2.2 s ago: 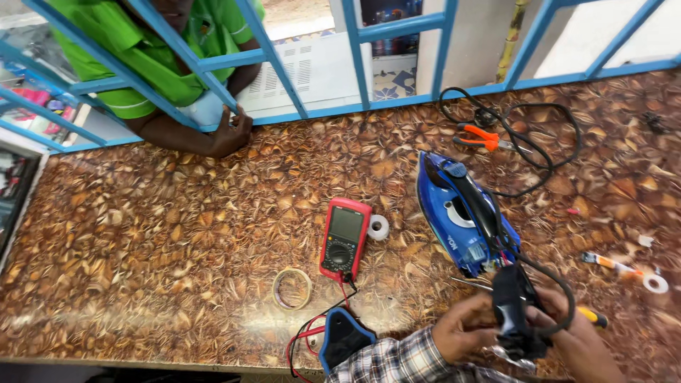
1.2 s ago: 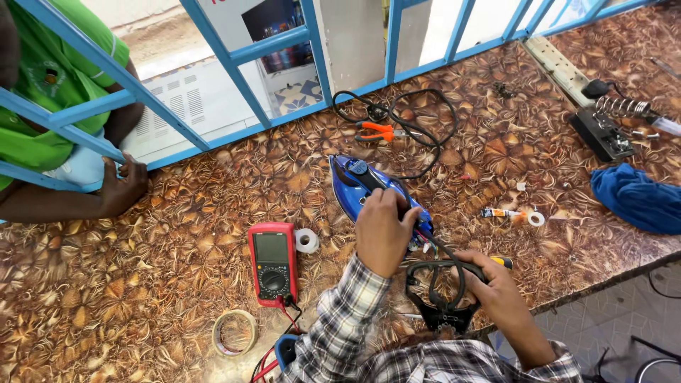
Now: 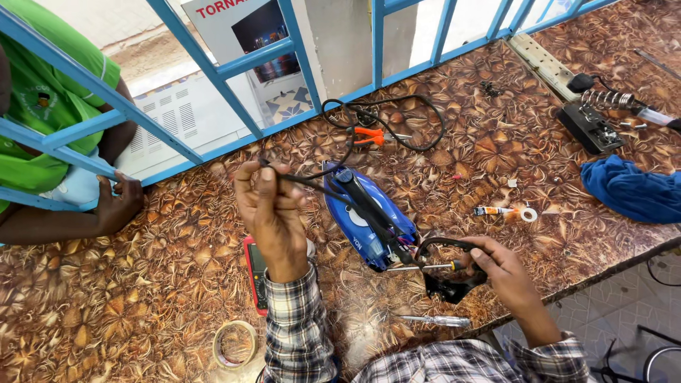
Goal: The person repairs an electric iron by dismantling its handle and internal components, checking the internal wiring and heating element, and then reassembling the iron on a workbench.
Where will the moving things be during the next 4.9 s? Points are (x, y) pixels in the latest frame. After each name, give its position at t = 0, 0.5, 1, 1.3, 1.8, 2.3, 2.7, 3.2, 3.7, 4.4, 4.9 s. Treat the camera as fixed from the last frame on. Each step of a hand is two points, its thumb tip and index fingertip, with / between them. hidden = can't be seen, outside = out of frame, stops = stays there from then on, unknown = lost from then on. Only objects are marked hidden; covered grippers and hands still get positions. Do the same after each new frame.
black plastic rear cover of the iron: (451, 271) (420, 274) (410, 293) (410, 293) (410, 293) (410, 293) (410, 293) (410, 293) (410, 293) (410, 293) (419, 267)
black power cord: (298, 179) (283, 181) (284, 206) (288, 215) (291, 223) (293, 225) (298, 225) (298, 226) (298, 227) (299, 227) (304, 230)
left hand: (266, 174)/(257, 168) (305, 196)/(288, 179) (388, 230)/(352, 197) (383, 234)/(356, 200) (384, 233)/(355, 200) (382, 236)/(354, 202) (385, 237)/(383, 222) (377, 227)/(367, 213) (375, 225)/(353, 211) (388, 233)/(396, 226) (395, 234)/(395, 228)
right hand: (475, 254)/(461, 244) (422, 270)/(422, 245) (403, 265)/(407, 256) (402, 254)/(407, 255) (394, 264)/(402, 258) (391, 261)/(406, 252) (394, 258)/(405, 246) (392, 254)/(404, 255) (395, 247)/(394, 223) (395, 243)/(395, 228) (431, 237)/(431, 219)

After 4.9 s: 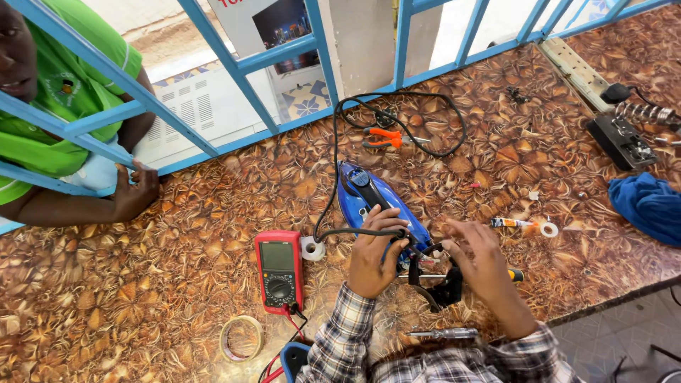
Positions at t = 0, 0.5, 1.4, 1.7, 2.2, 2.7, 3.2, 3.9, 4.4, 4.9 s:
black plastic rear cover of the iron: (436, 279) (446, 277) (447, 271) (443, 267) (438, 263) (428, 277) (429, 282) (418, 273) stops
right hand: (445, 243)/(446, 224) (464, 252)/(455, 243) (473, 243)/(456, 236) (465, 246)/(454, 239) (462, 243)/(454, 237) (459, 278)/(448, 268) (426, 237)/(418, 233) (447, 240)/(435, 231) (458, 249)/(449, 235) (456, 248)/(442, 232)

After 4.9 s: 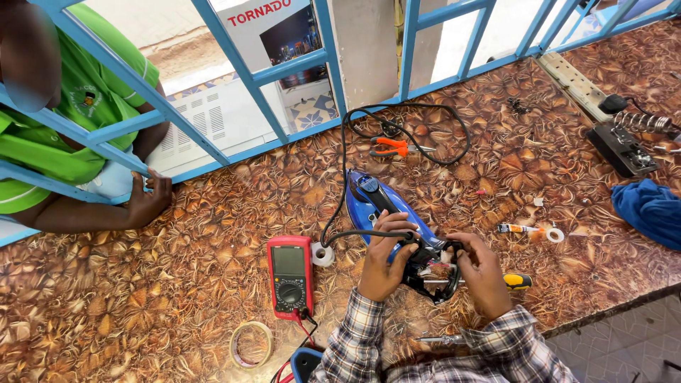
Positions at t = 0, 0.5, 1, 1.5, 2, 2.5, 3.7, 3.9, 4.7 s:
black plastic rear cover of the iron: (432, 271) (431, 273) (442, 284) (443, 285) (438, 290) (435, 293) (414, 263) (413, 258) (415, 258)
left hand: (412, 243)/(420, 238) (416, 243)/(422, 237) (419, 244)/(423, 233) (417, 248)/(412, 225) (417, 284)/(412, 274) (412, 317)/(411, 299) (375, 282)/(405, 276) (380, 280)/(385, 271) (393, 281)/(388, 262)
right hand: (462, 254)/(448, 238) (457, 245)/(436, 236) (443, 245)/(436, 244) (442, 259)/(424, 249) (431, 261)/(421, 237) (454, 272)/(442, 258) (448, 267)/(439, 256) (442, 260)/(440, 250) (442, 253)/(435, 247)

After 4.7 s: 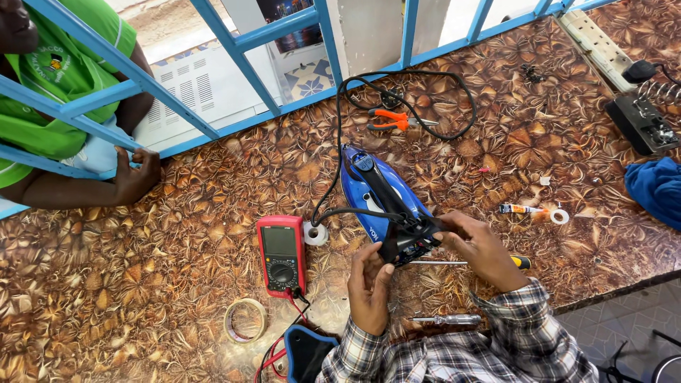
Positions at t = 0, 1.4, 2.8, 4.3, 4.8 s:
left hand: (387, 266)/(382, 245) (389, 268)/(378, 252) (397, 280)/(377, 257) (390, 267)/(380, 238) (392, 262)/(385, 232)
right hand: (440, 236)/(433, 228) (441, 256)/(440, 263) (437, 246)/(431, 246) (445, 254)/(443, 236) (448, 253)/(451, 228)

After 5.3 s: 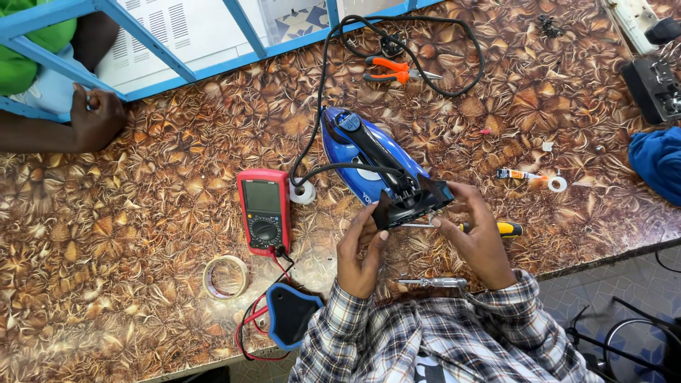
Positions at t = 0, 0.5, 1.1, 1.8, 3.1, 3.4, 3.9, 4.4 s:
black plastic rear cover of the iron: (412, 204) (409, 204) (423, 223) (454, 227) (443, 243) (463, 243) (456, 237) (442, 220)
left hand: (382, 232)/(374, 201) (383, 233)/(376, 201) (388, 248)/(386, 225) (399, 228)/(406, 215) (418, 230)/(420, 230) (416, 240)/(415, 235) (427, 250)/(432, 242) (427, 252)/(423, 239)
right hand: (434, 216)/(446, 183) (445, 196)/(434, 178) (450, 207)/(439, 186) (460, 201)/(453, 197) (432, 217)/(426, 206) (442, 213)/(437, 203) (438, 210)/(427, 204) (464, 205)/(448, 194)

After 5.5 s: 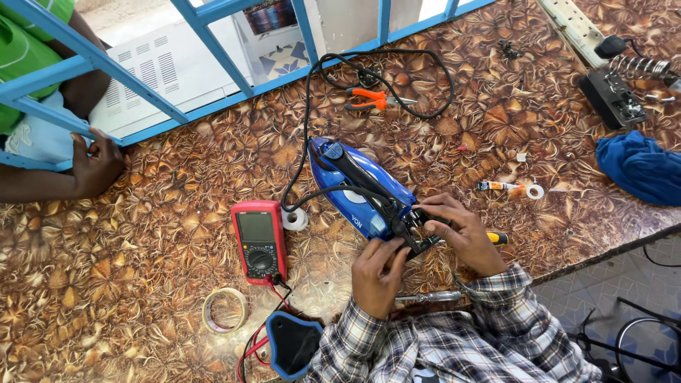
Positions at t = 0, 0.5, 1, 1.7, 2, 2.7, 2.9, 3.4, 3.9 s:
black plastic rear cover of the iron: (419, 231) (412, 240) (410, 242) (409, 239) (405, 238) (396, 232) (394, 233) (400, 228) (399, 223)
left hand: (406, 249)/(406, 241) (390, 244)/(384, 235) (396, 240)/(388, 234) (393, 241)/(392, 235) (414, 269)/(378, 226) (380, 253)/(371, 220) (380, 254)/(368, 220) (390, 247)/(379, 206) (391, 238)/(382, 212)
right hand: (427, 225)/(414, 209) (420, 233)/(411, 220) (413, 236)/(404, 227) (418, 228)/(413, 220) (418, 225)/(415, 222) (413, 239)/(402, 218) (421, 237)/(410, 206) (425, 218)/(408, 190) (421, 210)/(403, 192)

